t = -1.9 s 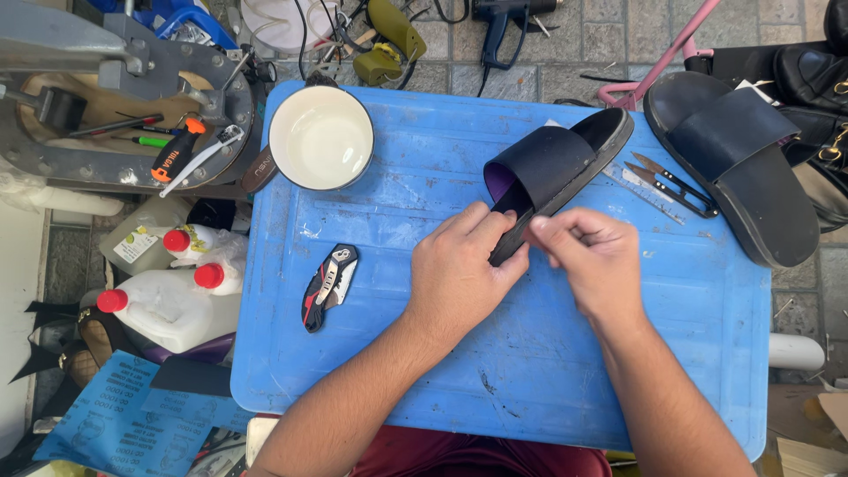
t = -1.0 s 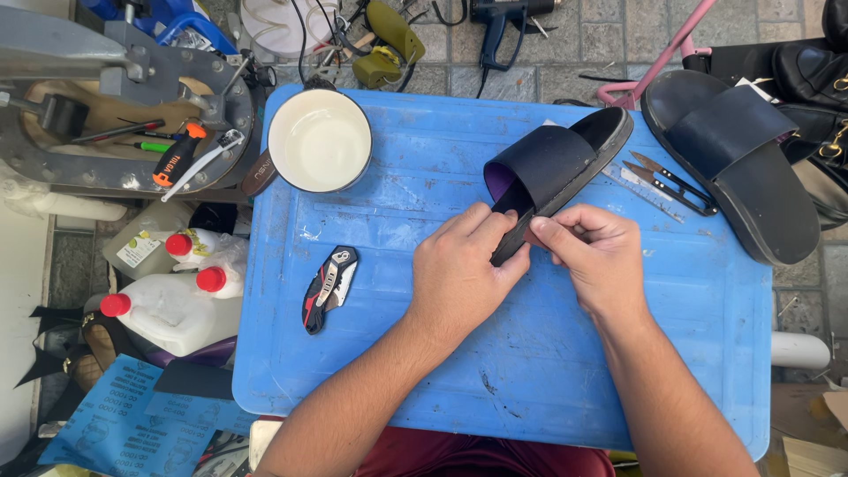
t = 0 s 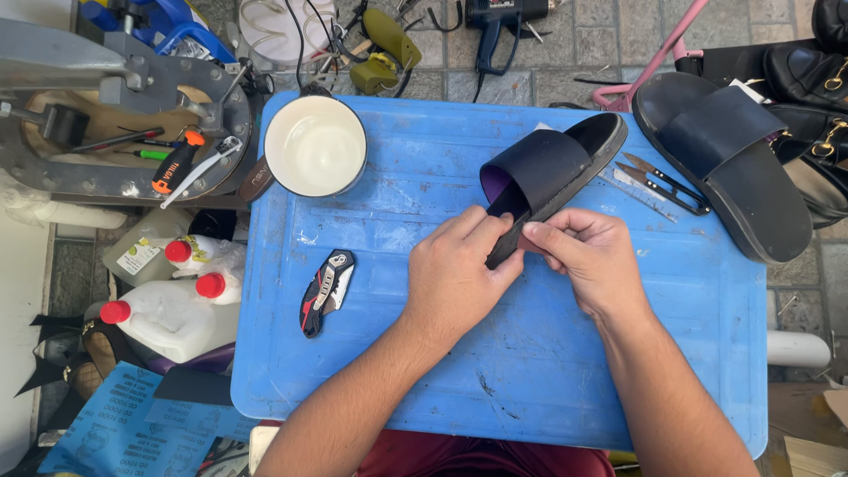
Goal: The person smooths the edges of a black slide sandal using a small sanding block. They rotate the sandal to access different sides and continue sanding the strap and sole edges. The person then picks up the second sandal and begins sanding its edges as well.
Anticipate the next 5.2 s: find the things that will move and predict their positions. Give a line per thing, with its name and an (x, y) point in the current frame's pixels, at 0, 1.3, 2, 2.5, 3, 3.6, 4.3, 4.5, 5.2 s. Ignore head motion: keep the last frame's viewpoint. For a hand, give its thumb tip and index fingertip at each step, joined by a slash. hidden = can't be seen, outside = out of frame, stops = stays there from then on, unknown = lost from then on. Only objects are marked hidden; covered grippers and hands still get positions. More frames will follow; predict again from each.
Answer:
black slide sandal: (549, 180) (553, 179) (564, 192) (563, 192) (565, 192) (567, 194) (565, 197) (565, 197) (570, 207)
small reddish-brown sanding block: (530, 244) (533, 242) (645, 220) (623, 200) (616, 215) (598, 249) (619, 235) (619, 235) (639, 223)
left hand: (523, 251)/(509, 218) (520, 254)/(508, 217) (516, 256)/(508, 224) (514, 259)/(535, 219) (512, 262)/(542, 232) (513, 263)/(531, 241) (516, 269)/(542, 217) (517, 269)/(542, 218) (521, 277)/(537, 241)
right hand: (534, 225)/(536, 235) (544, 218)/(548, 237) (663, 184)/(650, 202) (635, 194)/(645, 186) (623, 205)/(623, 182) (597, 247)/(599, 170) (592, 239)/(605, 185) (589, 231)/(596, 195) (614, 215)/(604, 215)

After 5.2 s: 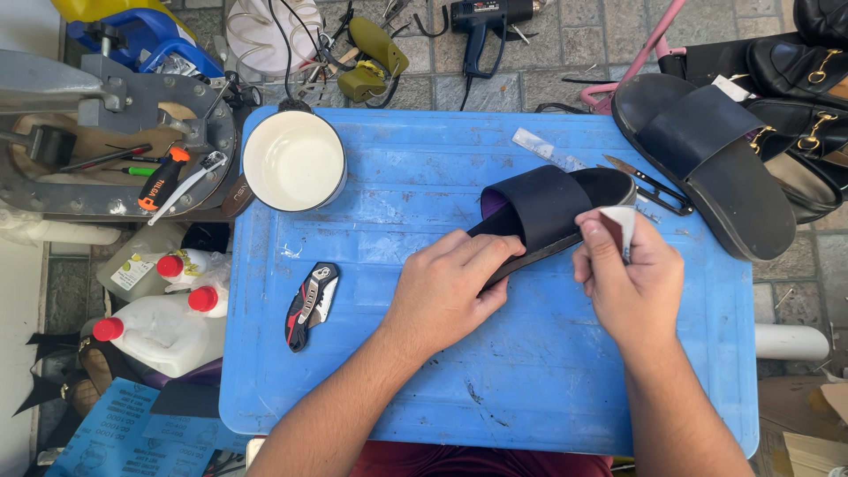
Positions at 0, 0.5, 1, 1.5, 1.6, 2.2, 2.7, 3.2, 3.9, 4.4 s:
black slide sandal: (549, 213) (548, 212) (540, 210) (540, 210) (541, 209) (545, 211) (546, 210) (544, 210) (530, 198) (533, 198)
small reddish-brown sanding block: (617, 228) (615, 229) (605, 227) (602, 225) (622, 213) (613, 225) (613, 223) (605, 236) (573, 245) (559, 243)
left hand: (503, 284)/(516, 248) (503, 282)/(511, 250) (500, 281)/(511, 247) (502, 279)/(510, 247) (502, 279)/(510, 249) (505, 279)/(511, 251) (508, 278)/(512, 250) (507, 278)/(503, 257) (493, 265)/(479, 248) (497, 267)/(483, 251)
right hand: (593, 221)/(583, 221) (586, 221)/(579, 221) (582, 214)/(576, 216) (580, 211)/(571, 213) (586, 208)/(577, 210) (589, 215)/(580, 217) (588, 211)/(580, 213) (589, 237)/(581, 192) (559, 249)/(553, 210) (548, 250)/(550, 212)

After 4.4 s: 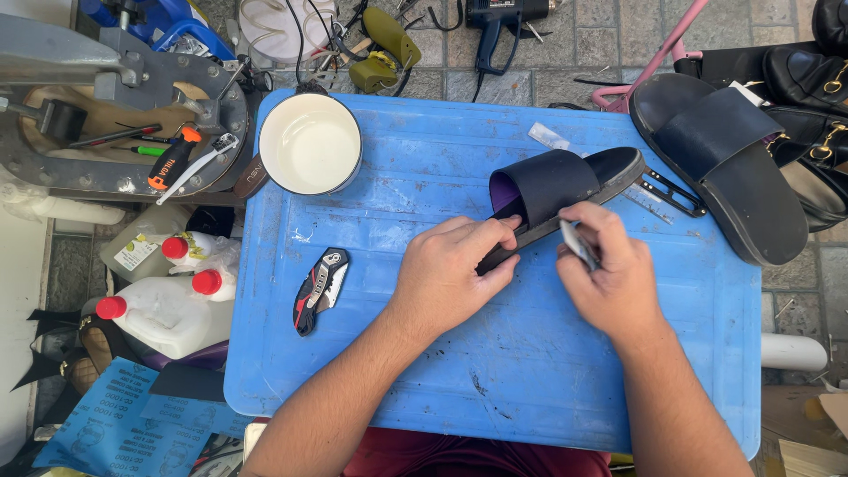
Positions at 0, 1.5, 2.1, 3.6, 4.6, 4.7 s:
black slide sandal: (555, 195) (540, 183) (538, 185) (553, 200) stops
small reddish-brown sanding block: (576, 242) (563, 241) (562, 237) (659, 167) (634, 178) (631, 171)
left hand: (514, 263)/(501, 247) (526, 244)/(512, 226) (529, 209)/(499, 208) (506, 261)/(497, 220) stops
right hand: (565, 248)/(569, 211) (535, 238)/(555, 217) (519, 229)/(539, 223) (643, 191)/(637, 184) (622, 188)/(617, 186) (631, 184)/(625, 177)

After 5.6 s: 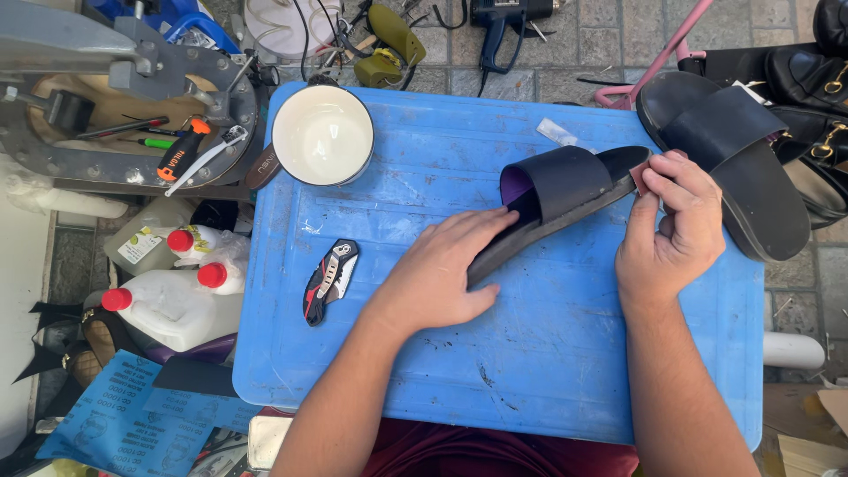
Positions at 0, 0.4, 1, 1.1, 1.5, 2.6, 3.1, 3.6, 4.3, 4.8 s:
black slide sandal: (556, 199) (563, 206) (570, 212) (570, 203) (550, 197) (516, 197) stops
small reddish-brown sanding block: (641, 178) (662, 183) (694, 213) (684, 215) (677, 218) (679, 234) (662, 245) (667, 280) (579, 274) (607, 259)
metal ruler: (562, 135) (562, 135) (562, 135) (562, 135) (562, 135) (562, 135) (619, 181) (718, 148) (509, 190) (546, 171)
left hand: (496, 287)/(512, 214) (519, 313)/(534, 217) (550, 308)/(518, 201) (542, 297)/(512, 190) (482, 253)/(516, 188) (463, 218)/(475, 183) (510, 237)/(488, 217) (512, 235)/(487, 219) (515, 233)/(488, 227) (496, 228)/(476, 194)
right hand: (644, 178)/(646, 175) (652, 178)/(664, 178) (711, 195)/(722, 189) (698, 203)/(708, 195) (693, 201)/(687, 204) (660, 221)/(664, 207) (631, 250)/(651, 233) (660, 237)/(671, 229) (549, 253)/(553, 259) (578, 239)/(582, 245)

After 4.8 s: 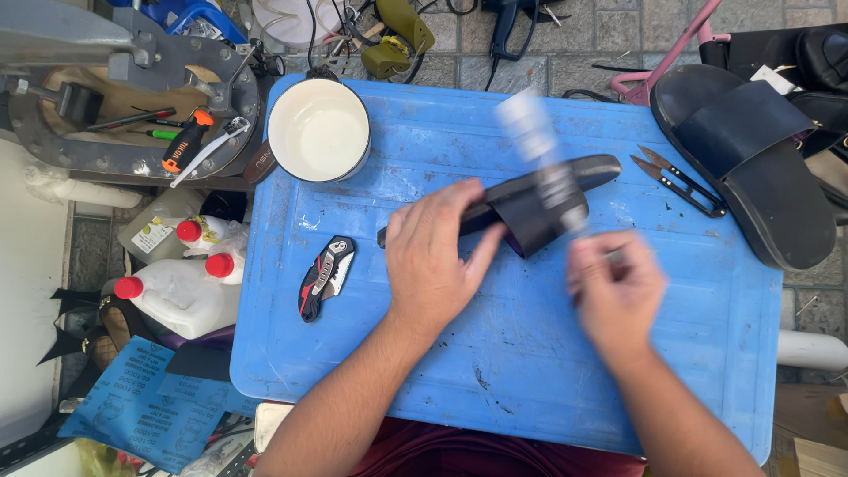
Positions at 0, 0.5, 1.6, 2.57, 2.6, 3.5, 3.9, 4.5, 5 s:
black slide sandal: (514, 204) (501, 204) (507, 227) (529, 218) (532, 217) (533, 230) (543, 226) (558, 205) (552, 202)
small reddish-brown sanding block: (613, 262) (700, 237) (669, 253) (690, 239) (694, 238) (693, 229) (699, 227) (716, 255) (709, 254)
metal ruler: (549, 170) (637, 151) (606, 160) stops
left hand: (493, 229)/(472, 195) (462, 227)/(465, 207) (469, 230)/(471, 225) (449, 218)/(430, 173) (446, 216)/(427, 173) (453, 236)/(429, 207) (463, 222)/(443, 194) (488, 242)/(447, 180) (490, 241)/(458, 196)
right hand: (583, 241)/(587, 248) (669, 214)/(671, 218) (627, 229)/(642, 222) (640, 218)/(656, 197) (645, 214)/(661, 193) (660, 205)/(664, 185) (671, 199)/(667, 194) (726, 193)/(687, 205) (729, 190)/(681, 187)

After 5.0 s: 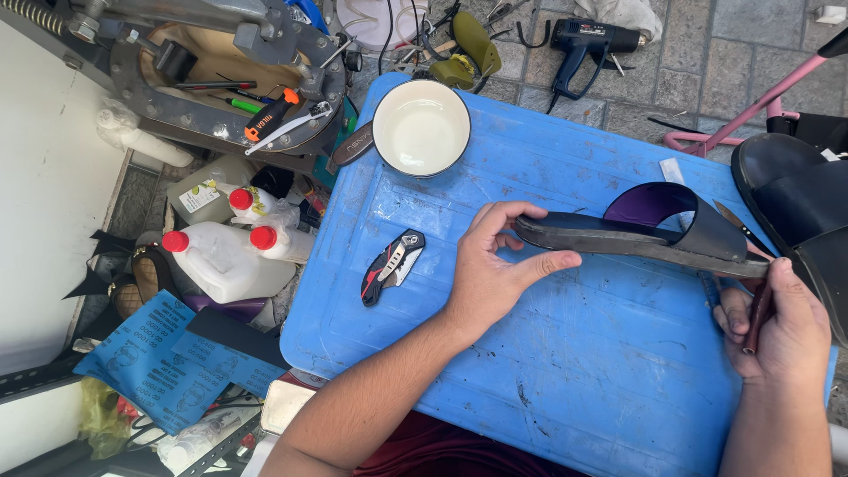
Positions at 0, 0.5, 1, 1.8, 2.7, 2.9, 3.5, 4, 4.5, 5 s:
black slide sandal: (643, 237) (653, 227) (683, 259) (675, 263) (557, 265) (557, 265) (557, 265) (557, 265) (666, 185) (637, 190)
black slide sandal: (808, 219) (808, 219) (808, 219) (808, 219) (808, 183) outside (800, 223) (845, 230) stops
small reddish-brown sanding block: (757, 318) (757, 325) (757, 343) hidden hidden hidden hidden (765, 352) (736, 304) (703, 294)
left hand: (572, 262)/(544, 215) (553, 236)/(537, 207) (554, 273)/(558, 233) (587, 328)/(599, 291) outside/(707, 437) outside outside/(582, 457) (637, 198)/(615, 195) (570, 258)/(553, 202) (555, 204)/(478, 109)
right hand: (788, 261)/(738, 251) (789, 269)/(761, 249) (783, 284)/(774, 256) (745, 285)/(756, 259) (793, 282)/outside (811, 289)/outside (801, 297)/outside (839, 309)/(810, 297) (742, 286)/(770, 281) (714, 280)/(710, 267)

